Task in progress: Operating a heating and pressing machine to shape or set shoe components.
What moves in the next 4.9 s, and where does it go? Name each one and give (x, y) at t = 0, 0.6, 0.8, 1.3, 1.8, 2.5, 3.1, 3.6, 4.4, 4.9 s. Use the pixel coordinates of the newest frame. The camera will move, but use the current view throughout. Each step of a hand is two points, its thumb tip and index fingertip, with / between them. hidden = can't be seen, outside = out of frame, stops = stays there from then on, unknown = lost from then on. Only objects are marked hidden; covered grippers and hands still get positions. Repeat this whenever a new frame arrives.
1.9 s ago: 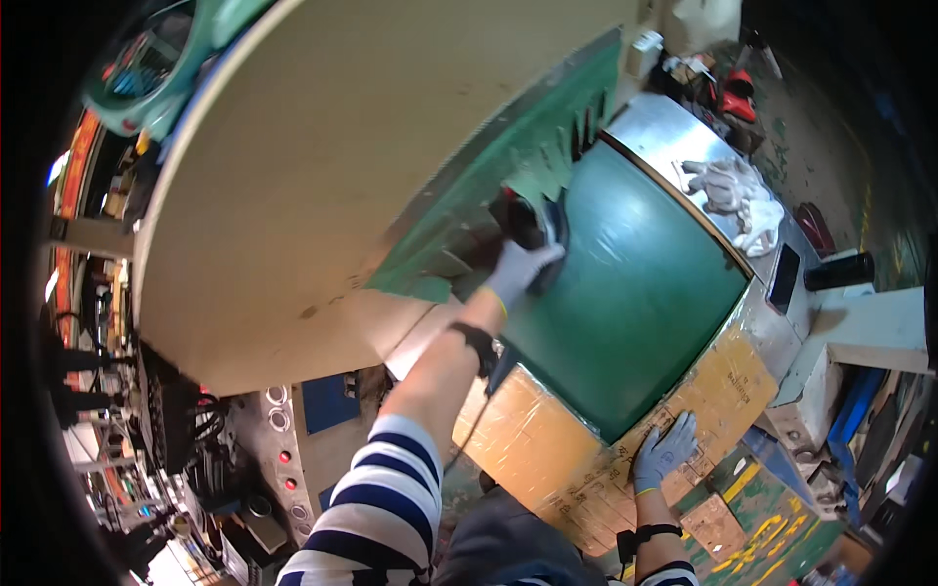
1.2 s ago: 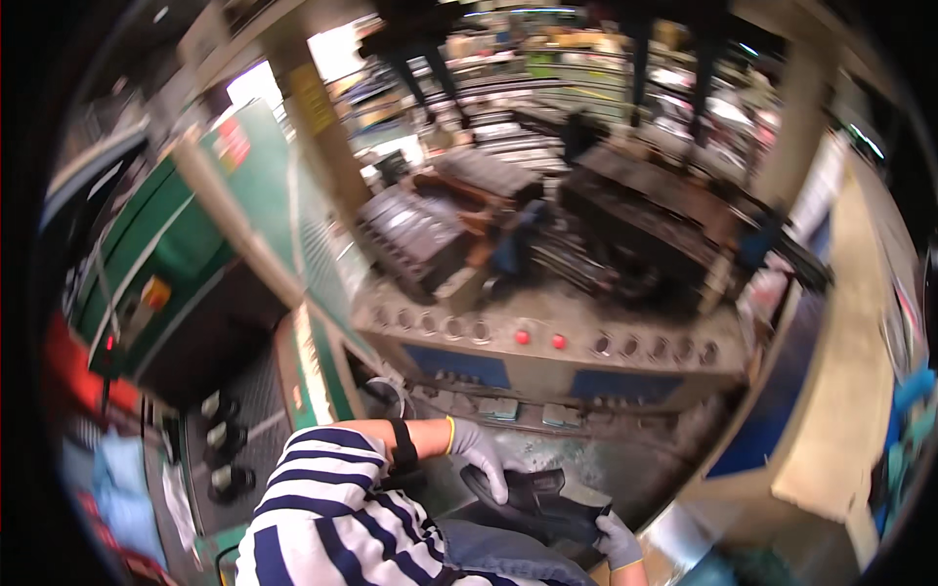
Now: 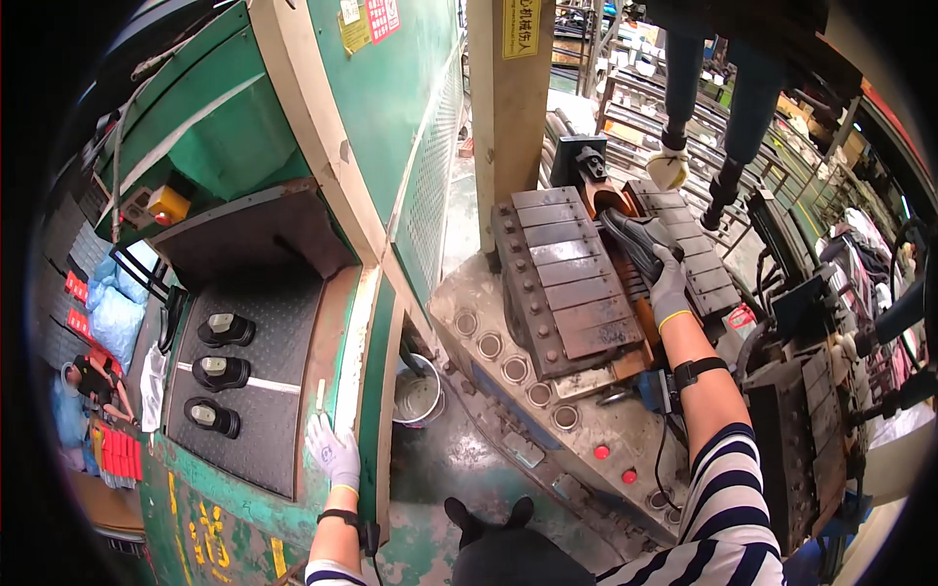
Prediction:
black leather shoe on a last: (640, 245) (633, 252) (629, 246) (627, 246) (640, 243) (645, 222) stops
black leather shoe on a last: hidden hidden hidden hidden hidden hidden (817, 432) (817, 432) (790, 396) (805, 392)
left hand: (345, 434)/(322, 415) (347, 436)/(322, 417) (344, 435)/(321, 417) (343, 431)/(321, 412) (351, 428)/(325, 406) (367, 435)/(335, 406) (363, 433)/(336, 399) (379, 439)/(345, 413) (405, 551)/(398, 548) (472, 520)/(466, 507)
right hand: (657, 245)/(665, 242) (640, 277)/(662, 257) (635, 278)/(658, 258) (638, 273)/(658, 254) (659, 279)/(675, 263) outside (582, 578)/outside (784, 527)/(754, 544) (783, 426)/(804, 401) (810, 426)/(827, 399)

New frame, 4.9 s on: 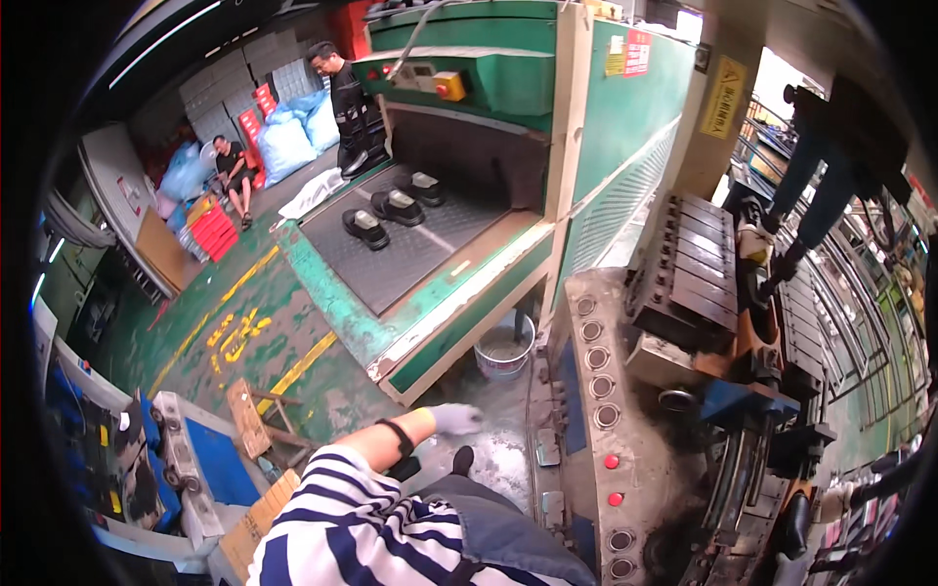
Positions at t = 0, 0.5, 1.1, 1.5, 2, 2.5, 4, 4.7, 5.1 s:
black leather shoe on a last: (794, 530) (833, 540) (420, 289) (338, 245) (329, 248) hidden hidden hidden hidden
left hand: (484, 428)/(486, 420) (621, 464)/(657, 443) (404, 265)/(426, 272) (323, 229)/(340, 235) (326, 228)/(312, 228) (469, 332)/(490, 322) outside outside outside
right hand: (780, 561)/(808, 546) (752, 570)/(794, 570) (431, 346)/(456, 324) (428, 471)/(448, 467) (433, 560)/(439, 563) (346, 533)/(346, 537) (284, 560)/(266, 558) (287, 562)/(269, 561) outside

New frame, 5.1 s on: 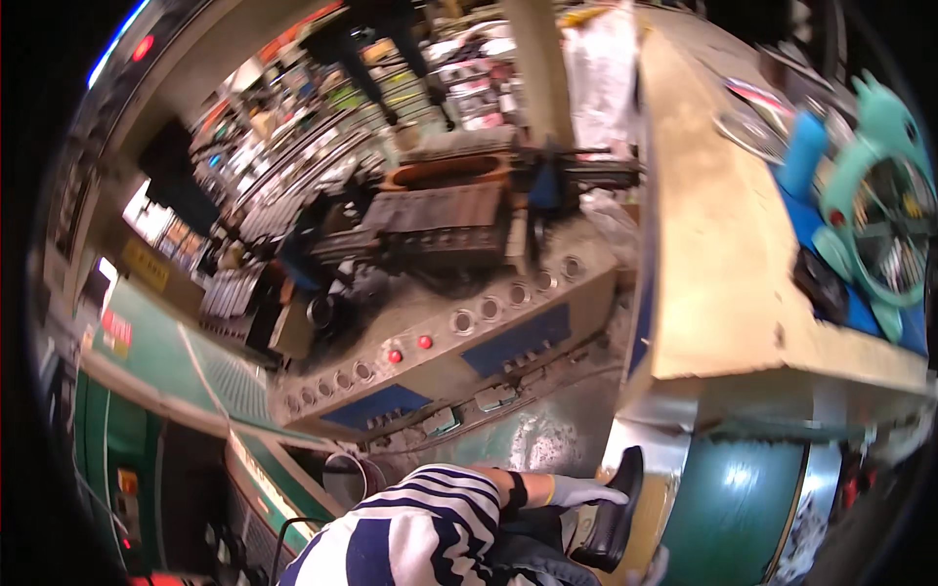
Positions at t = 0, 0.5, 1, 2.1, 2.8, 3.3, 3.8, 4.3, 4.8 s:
black leather shoe on a last: (611, 508) (460, 375) (437, 205) (445, 173) (448, 181) (437, 182) (438, 180) (416, 168) (416, 168)
left hand: (624, 496)/(623, 508) (448, 362)/(471, 366) (380, 273)/(401, 268) (443, 528)/(449, 528) (440, 521)/(447, 524) (446, 520)/(453, 525) (436, 510)/(439, 512) (313, 518)/(304, 521) (336, 540)/(307, 542)
right hand: (645, 566)/(662, 549) (484, 418)/(527, 362) (487, 205)/(469, 209) (470, 146)/(461, 163) (469, 189)/(469, 165) (456, 188)/(452, 169) (455, 187)/(451, 168) (433, 177)/(442, 185) (646, 451)/(652, 448)

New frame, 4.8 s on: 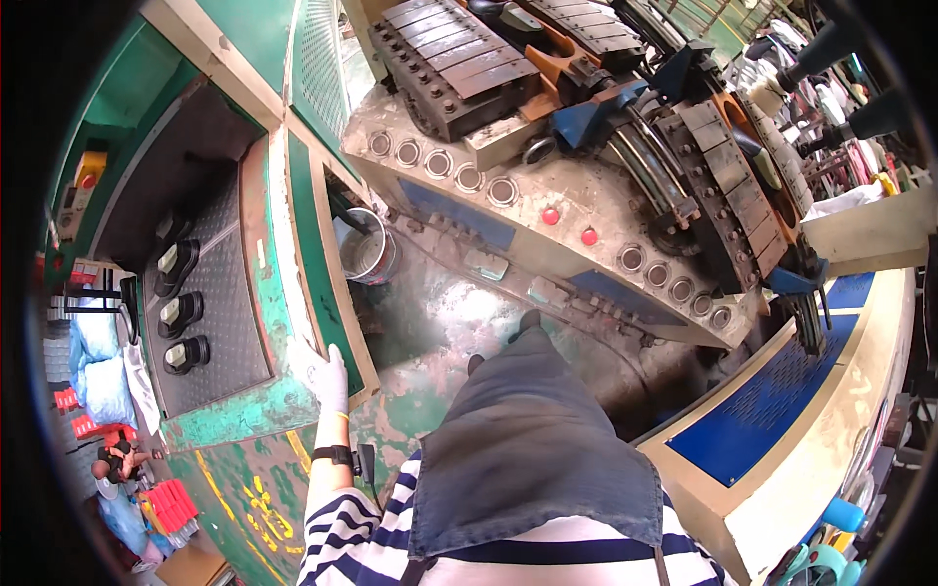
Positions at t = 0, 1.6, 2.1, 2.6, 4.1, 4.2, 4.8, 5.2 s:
black leather shoe on a last: (513, 22) (515, 15) (520, 22) (510, 6) (234, 235) (235, 233) (216, 234) (216, 234)
left hand: (332, 346)/(296, 332) (306, 208)/(292, 184) (316, 235)/(280, 218) (316, 234)/(280, 222) (233, 217)/(217, 215) (231, 220)/(213, 216) (262, 204)/(254, 182) (509, 181)/(517, 170)
right hand: (617, 479)/(619, 479) (527, 33)/(543, 19) (522, 40)/(548, 27) (524, 25)/(548, 10) (475, 376)/(488, 366) (485, 379)/(497, 372) (563, 440)/(567, 442) (566, 415)/(566, 415)

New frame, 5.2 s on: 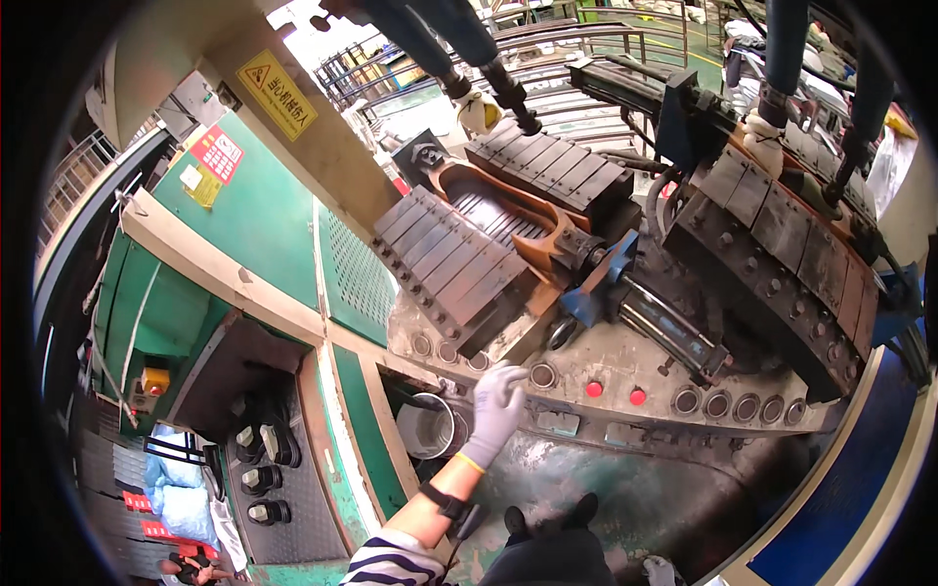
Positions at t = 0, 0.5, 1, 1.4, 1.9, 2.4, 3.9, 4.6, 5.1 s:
black leather shoe on a last: hidden hidden hidden hidden hidden hidden outside outside (539, 279)
left hand: (520, 388)/(523, 375) (569, 364)/(578, 359) (562, 292)/(569, 279) (567, 294)/(572, 280) (561, 326)/(567, 315) (537, 476)/(536, 472) outside (598, 553)/(604, 557) (358, 430)/(353, 423)
right hand: (643, 562)/(645, 561) outside outside outside outside outside outside outside (615, 322)/(594, 306)

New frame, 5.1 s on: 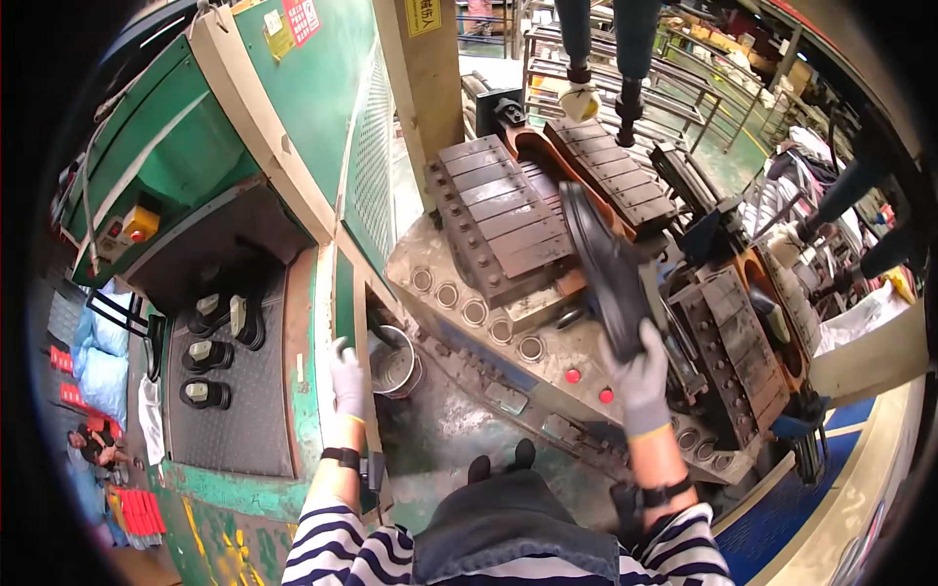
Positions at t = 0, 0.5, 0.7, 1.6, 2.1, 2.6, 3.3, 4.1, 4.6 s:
black leather shoe on a last: (608, 271) (565, 180) (560, 170) (551, 182) (538, 180) (559, 160) stops
left hand: (350, 347)/(344, 338) (347, 381)/(313, 362) (350, 381)/(315, 360) (347, 385)/(313, 360) (343, 392)/(310, 370) (343, 397)/(325, 365) (339, 401)/(322, 371) (344, 399)/(325, 365) (356, 396)/(330, 371)
right hand: (647, 323)/(630, 306) (571, 178)/(588, 177) (563, 172)/(583, 168) (559, 207)/(580, 188) (548, 209)/(559, 206) (562, 516)/(565, 510) (573, 551)/(574, 550) (573, 552)/(572, 552) (691, 438)/(683, 445)

